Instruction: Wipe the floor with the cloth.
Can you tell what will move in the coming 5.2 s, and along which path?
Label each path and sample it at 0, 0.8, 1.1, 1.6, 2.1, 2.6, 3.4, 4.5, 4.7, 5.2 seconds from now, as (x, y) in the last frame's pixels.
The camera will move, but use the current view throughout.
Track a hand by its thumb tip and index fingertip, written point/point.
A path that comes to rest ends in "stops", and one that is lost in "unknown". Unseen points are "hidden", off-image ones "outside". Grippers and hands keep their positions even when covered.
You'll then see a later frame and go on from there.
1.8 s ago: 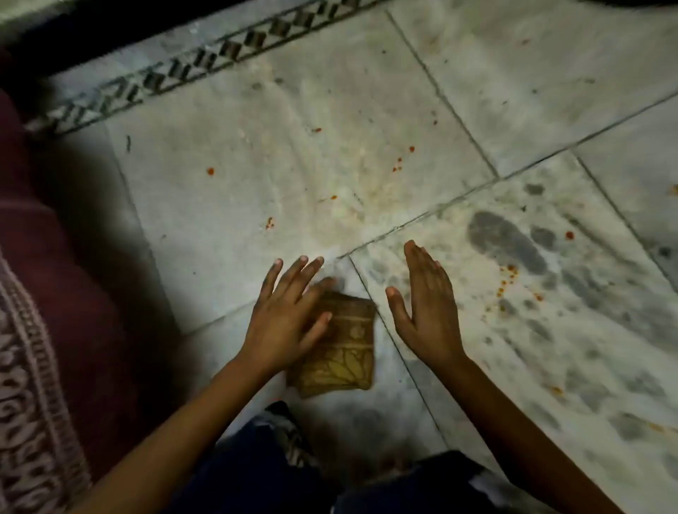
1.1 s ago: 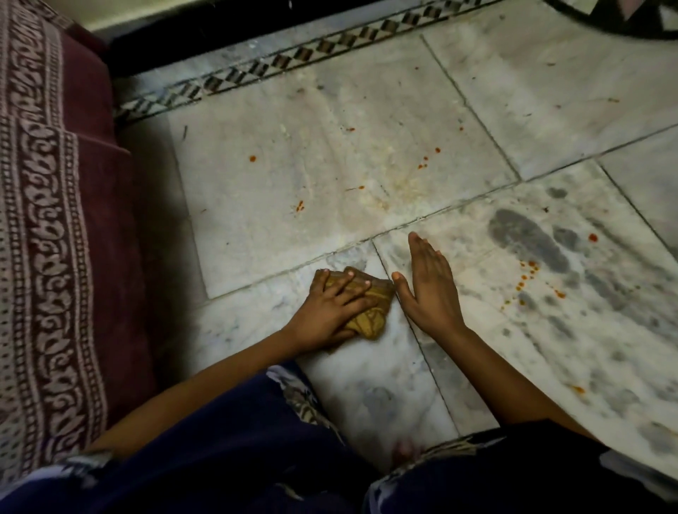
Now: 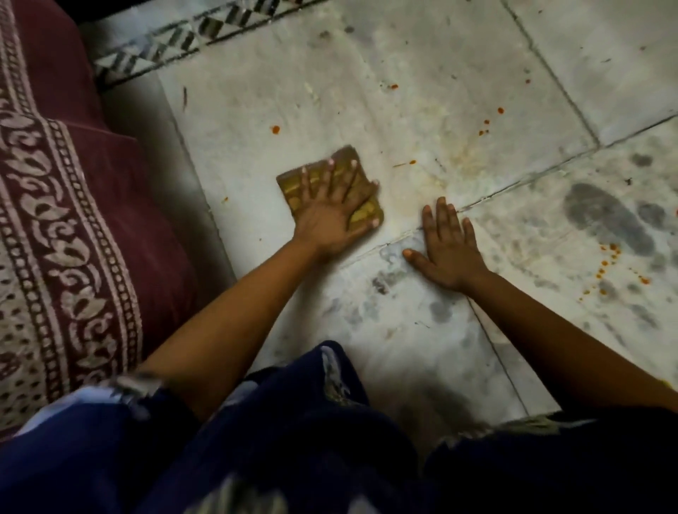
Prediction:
folded yellow-brown cloth: (329, 193) (296, 177) (324, 231) (283, 252) (263, 226) (270, 188) (290, 178) (346, 168) (271, 137) (352, 139)
left hand: (376, 223)/(372, 182) (336, 200)/(323, 157) (357, 261)/(359, 222) (321, 277)/(317, 235) (306, 245)/(293, 206) (314, 204)/(300, 170) (323, 205)/(311, 171) (371, 203)/(368, 168) (309, 151)/(287, 127) (363, 166)/(349, 124)
right hand: (405, 252)/(425, 206) (406, 251)/(425, 207) (406, 245)/(420, 203) (362, 232)/(367, 192) (365, 232)/(369, 195) (381, 219)/(394, 177) (418, 190)/(438, 154) (419, 191)/(435, 158) (421, 194)/(435, 161) (473, 178)/(502, 155)

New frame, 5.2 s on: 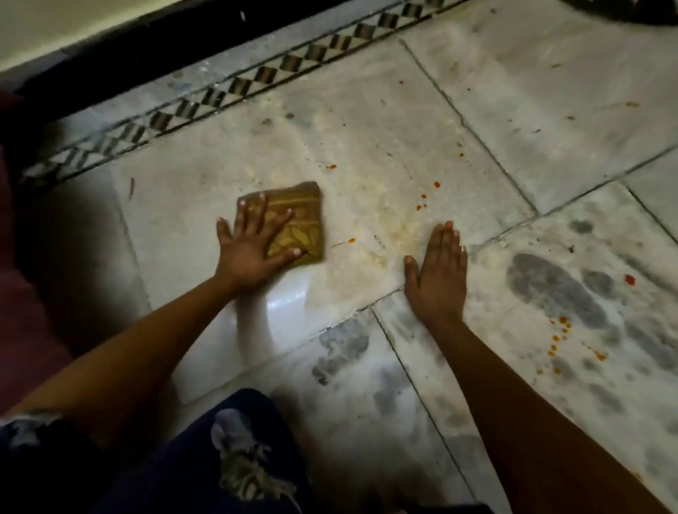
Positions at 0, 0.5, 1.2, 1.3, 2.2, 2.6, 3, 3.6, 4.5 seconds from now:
folded yellow-brown cloth: (283, 226) (304, 186) (305, 188) (288, 153) (394, 124) (377, 72) (360, 95) (412, 120) (426, 180)
left hand: (299, 248)/(287, 205) (327, 219)/(313, 178) (328, 221)/(326, 179) (320, 179)/(310, 142) (417, 153)/(419, 124) (402, 93)/(397, 67) (383, 118)/(375, 90) (440, 143)/(437, 117) (434, 215)/(456, 194)
right hand: (410, 255)/(440, 228) (422, 237)/(457, 212) (423, 238)/(455, 212) (423, 238)/(456, 212) (454, 209)/(486, 188) (454, 211)/(486, 189) (454, 210)/(486, 188) (455, 211)/(487, 191) (462, 231)/(496, 212)

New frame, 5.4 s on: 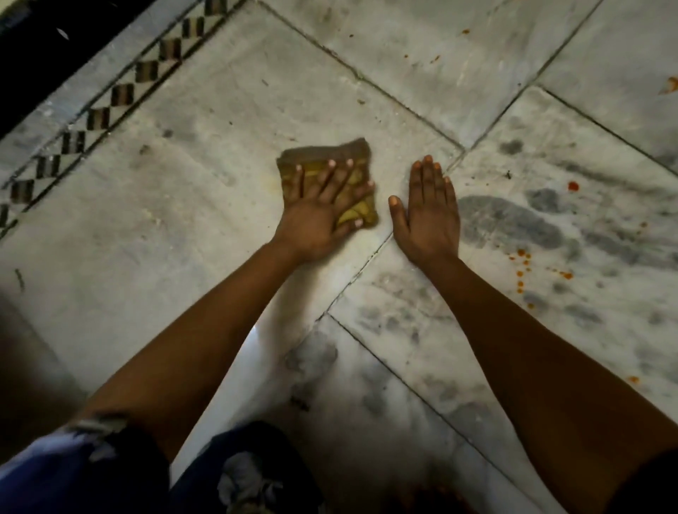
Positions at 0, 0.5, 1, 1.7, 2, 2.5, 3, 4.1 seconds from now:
folded yellow-brown cloth: (327, 188) (307, 200) (245, 193) (275, 176) (267, 273) (289, 264) (198, 196) (299, 257)
left hand: (361, 219)/(366, 180) (344, 231)/(345, 190) (288, 213)/(280, 175) (316, 197)/(297, 155) (282, 312)/(293, 268) (313, 302)/(319, 258) (244, 217)/(226, 173) (318, 260)/(326, 239)
right hand: (394, 196)/(419, 161) (369, 243)/(384, 203) (369, 250)/(385, 208) (371, 249)/(385, 208) (371, 249)/(385, 208) (370, 249)/(385, 209) (371, 249)/(386, 209) (370, 250)/(388, 203)

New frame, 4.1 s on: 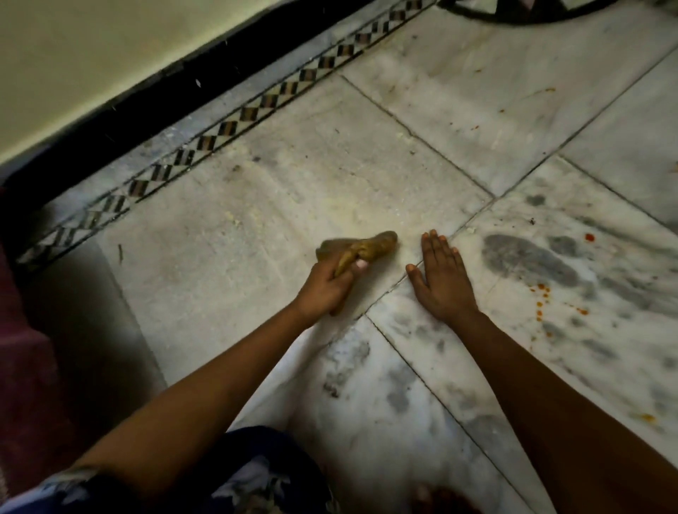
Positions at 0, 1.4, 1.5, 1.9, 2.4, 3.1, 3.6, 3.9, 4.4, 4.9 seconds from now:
folded yellow-brown cloth: (355, 255) (370, 87) (374, 84) (412, 68) (415, 83) (409, 104) (436, 86) (393, 55) (370, 62) (362, 68)
left hand: (370, 259)/(378, 245) (373, 46)/(367, 53) (376, 41)/(367, 51) (424, 82)/(412, 67) (440, 94)/(431, 71) (424, 127)/(422, 106) (450, 106)/(451, 86) (424, 68)/(413, 51) (399, 75)/(382, 57) (387, 83)/(376, 59)
right hand: (410, 263)/(426, 231) (501, 132)/(513, 103) (500, 129)/(520, 106) (492, 139)/(518, 121) (499, 141)/(526, 129) stops

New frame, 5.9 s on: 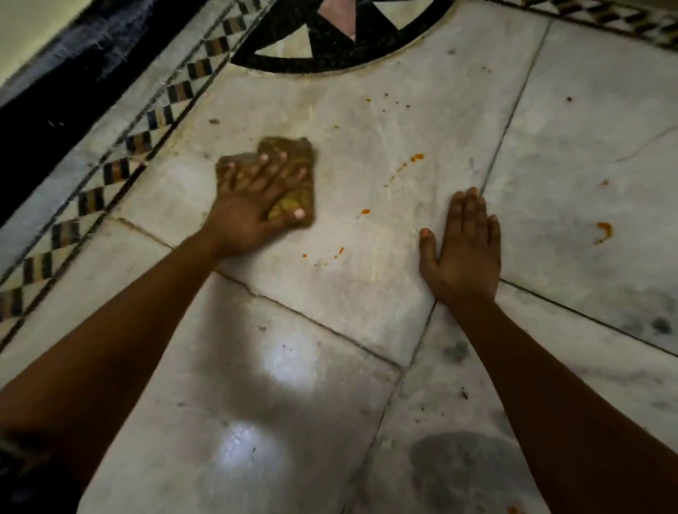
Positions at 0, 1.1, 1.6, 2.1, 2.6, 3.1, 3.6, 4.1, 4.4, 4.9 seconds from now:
folded yellow-brown cloth: (268, 183) (313, 123) (351, 127) (358, 144) (370, 147) (446, 98) (463, 88) (483, 94) (441, 81) (405, 136)
left hand: (302, 214)/(297, 162) (348, 144)/(337, 105) (383, 155)/(379, 110) (386, 174)/(385, 131) (394, 166)/(398, 129) (466, 117)/(477, 85) (485, 105)/(495, 80) (499, 110)/(514, 85) (470, 98)/(474, 74) (436, 155)/(439, 126)
right hand: (425, 229)/(463, 193) (427, 228)/(462, 194) (427, 228)/(461, 194) (427, 229)/(460, 194) (478, 178)/(510, 145) (472, 177)/(505, 148) stops

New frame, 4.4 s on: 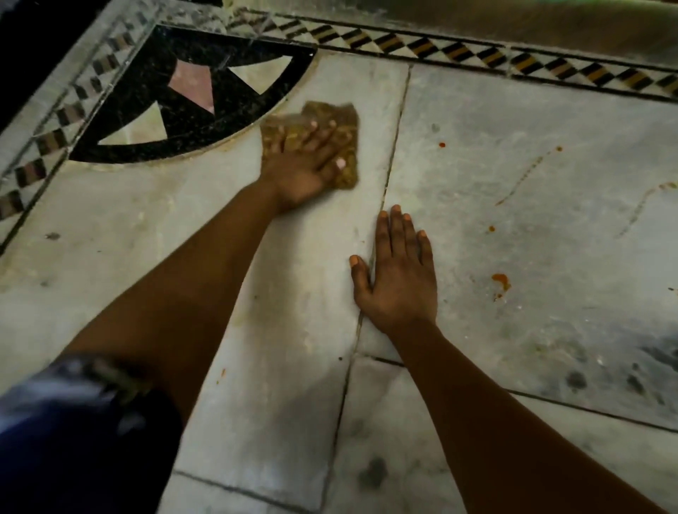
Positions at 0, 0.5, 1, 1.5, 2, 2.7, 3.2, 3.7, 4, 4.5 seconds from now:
folded yellow-brown cloth: (311, 146) (280, 215) (267, 245) (317, 256) (302, 311) (294, 280) (155, 350) (135, 465) (163, 310) (106, 377)
left hand: (344, 160)/(345, 133) (318, 230)/(317, 196) (308, 252)/(310, 213) (352, 274)/(361, 231) (335, 337)/(349, 291) (329, 306)/(332, 260) (194, 366)/(198, 315) (169, 498)/(170, 422) (210, 312)/(197, 269) (143, 392)/(131, 331)
right hand: (355, 255)/(384, 210) (362, 252)/(389, 210) (356, 365)/(392, 308) (360, 363)/(394, 308) (362, 364)/(393, 308) (366, 363)/(393, 308) (320, 406)/(344, 340) stops

